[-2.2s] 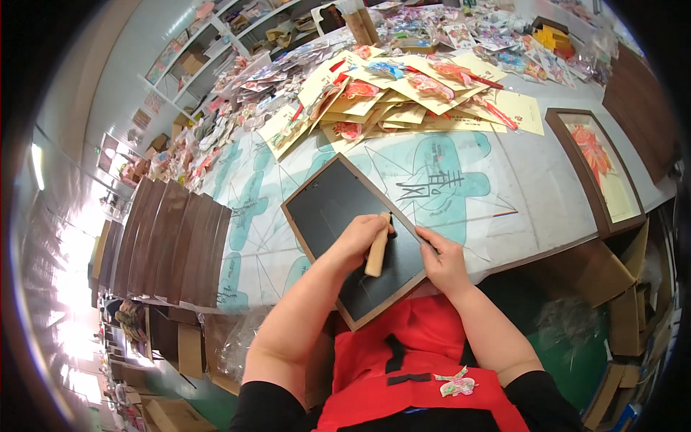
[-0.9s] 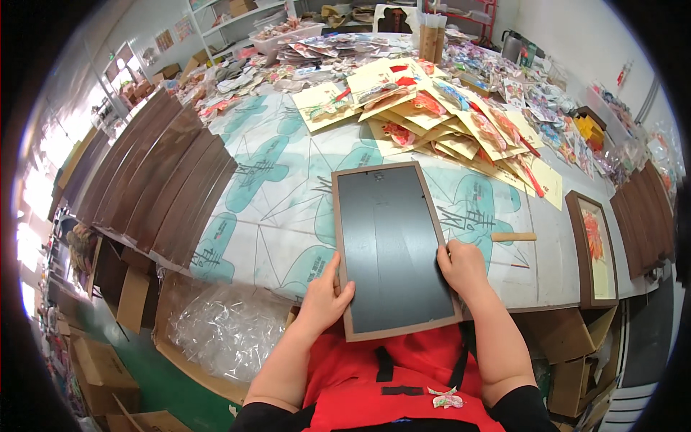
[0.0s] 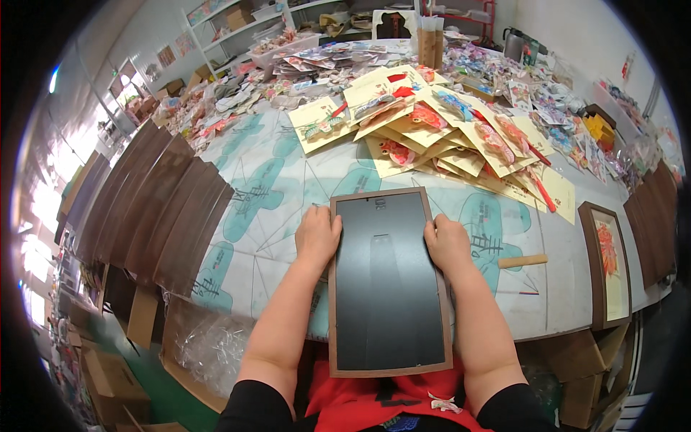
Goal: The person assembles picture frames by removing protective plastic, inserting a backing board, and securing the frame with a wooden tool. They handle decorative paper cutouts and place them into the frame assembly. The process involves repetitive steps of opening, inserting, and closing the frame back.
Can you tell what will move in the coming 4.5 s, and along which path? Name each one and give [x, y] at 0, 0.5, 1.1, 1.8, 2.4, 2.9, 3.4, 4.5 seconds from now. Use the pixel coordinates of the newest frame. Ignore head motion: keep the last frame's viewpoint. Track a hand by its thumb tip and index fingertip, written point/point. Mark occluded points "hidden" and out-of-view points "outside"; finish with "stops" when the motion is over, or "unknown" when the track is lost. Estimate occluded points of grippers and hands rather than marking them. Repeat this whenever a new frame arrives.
brown wooden picture frame: [387, 281] [381, 283] [378, 295] [375, 300] [388, 299] [393, 297] [395, 300] [402, 286]
black backing board: [387, 281] [382, 283] [383, 283] [382, 282] [384, 286] [387, 285] [390, 290] [299, 252]
left hand: [340, 216]/[328, 208] [367, 197]/[360, 198] [339, 217]/[336, 210] [358, 232]/[349, 214] [397, 372]/[402, 350] [403, 369]/[411, 360] [343, 325]/[322, 298] [234, 274]/[250, 244]
right hand: [426, 223]/[435, 230] [423, 229]/[432, 230] [428, 223]/[437, 227] [428, 222]/[436, 221] [424, 222]/[434, 219] stops

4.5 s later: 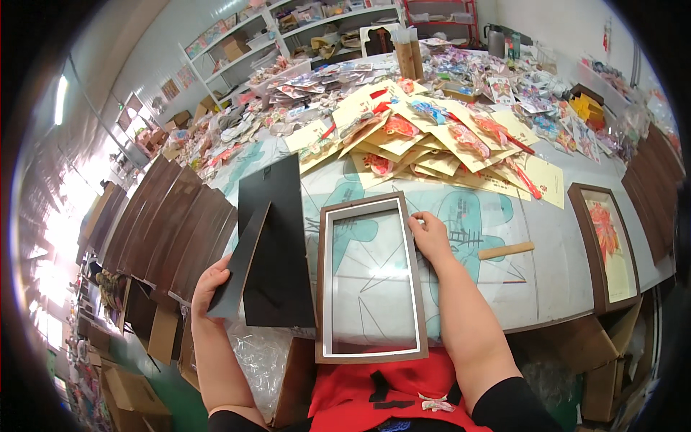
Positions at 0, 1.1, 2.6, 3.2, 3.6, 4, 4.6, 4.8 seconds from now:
brown wooden picture frame: [369, 276] [370, 294] stops
black backing board: [272, 246] [226, 316] stops
cream card with red goldfish kite and tassel: hidden [370, 131] [206, 225] [316, 282] [350, 282] [364, 276] [328, 290] [329, 290]
left hand: [233, 272]/[248, 251] [364, 163]/[364, 146] [152, 177]/[160, 165] [226, 236]/[232, 223] [358, 325]/[338, 311] [326, 351]/[326, 341] [278, 329]/[289, 301] [297, 326]/[301, 302]
right hand: [411, 219]/[413, 219] [411, 223]/[415, 222] [416, 212]/[417, 207] [364, 320]/[356, 298] [379, 330]/[378, 311] [394, 319]/[392, 301] [386, 332]/[381, 310] [395, 327]/[405, 300]

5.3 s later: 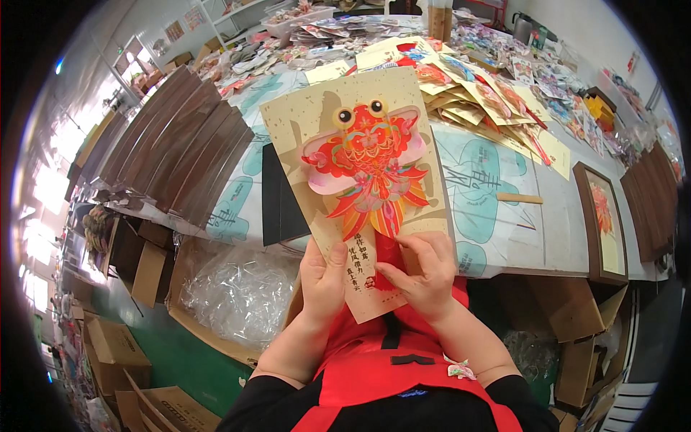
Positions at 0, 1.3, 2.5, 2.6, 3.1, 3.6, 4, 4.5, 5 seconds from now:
cream card with red goldfish kite and tassel: [365, 192] [329, 191] [546, 222] [546, 222] [577, 237] [570, 238] [597, 253] [552, 247] [616, 272]
left hand: [341, 244]/[339, 219] [300, 227]/[299, 207] [491, 280]/[494, 265] [491, 280]/[493, 266] [492, 309]/[497, 294] [521, 267]/[520, 259] [476, 343]/[483, 331] [515, 280]/[527, 255] [502, 235]/[510, 213]
right hand: [384, 261]/[401, 237] [516, 315]/[519, 321] [535, 291]/[539, 276] [535, 291]/[539, 276] [561, 299]/[568, 285] [549, 308]/[556, 293] [575, 313]/[582, 300] [521, 316]/[538, 294] [613, 318]/[614, 309]

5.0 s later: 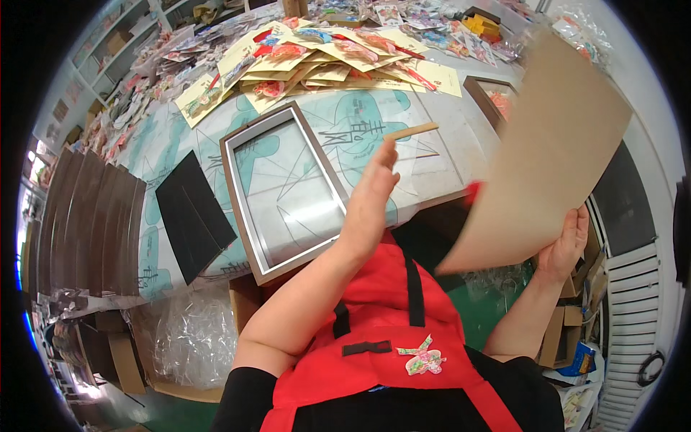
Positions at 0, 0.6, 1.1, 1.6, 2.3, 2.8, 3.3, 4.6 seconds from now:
cream card with red goldfish kite and tassel: [545, 162] [485, 195] [524, 187] [361, 158] [312, 177] [306, 187] [300, 178] [282, 188]
left hand: [387, 173]/[394, 148] [408, 186]/[442, 180] [253, 239]/[271, 219] [219, 277]/[229, 263] [228, 279]/[237, 267] unknown
right hand: [563, 207]/[560, 198] [524, 206]/[520, 197] [520, 185]/[508, 172] [384, 157]/[370, 150] [329, 166]/[320, 166] [337, 157]/[334, 158] [328, 147]/[326, 149] [319, 193]/[313, 165]

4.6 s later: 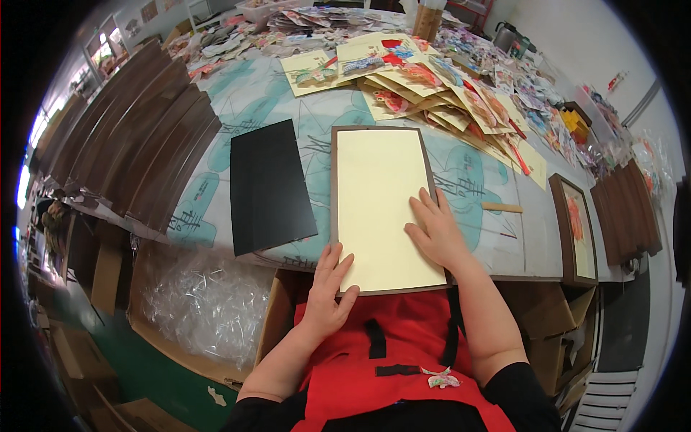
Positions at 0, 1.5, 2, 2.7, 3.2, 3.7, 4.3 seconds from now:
left hand: [354, 287]/[351, 256] [354, 286]/[355, 261] [373, 283]/[364, 252] [374, 278]/[361, 248] [381, 274]/[386, 249] [380, 274]/[388, 255] [371, 280]/[381, 258]
right hand: [413, 228]/[418, 200] [437, 242]/[442, 221] [441, 274]/[441, 250] [446, 266]/[448, 247] [456, 245]/[451, 238] [435, 218]/[436, 211] [434, 214]/[436, 192]

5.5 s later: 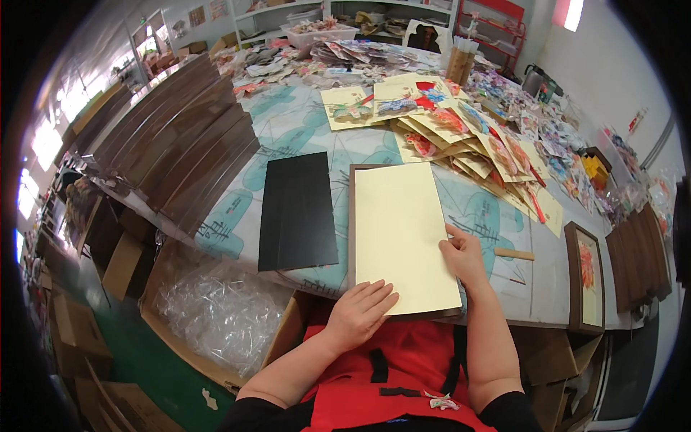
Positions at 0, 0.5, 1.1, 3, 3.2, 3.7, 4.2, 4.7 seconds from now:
left hand: [386, 314]/[396, 295] [390, 312]/[394, 294] [382, 298]/[386, 283] [419, 319]/[437, 298] [405, 323]/[423, 300] [371, 322]/[372, 306] [350, 303]/[354, 292] [264, 258]/[254, 250]
right hand: [441, 244]/[440, 226] [437, 240]/[438, 229] [431, 261]/[432, 247] [441, 268]/[443, 246] stops

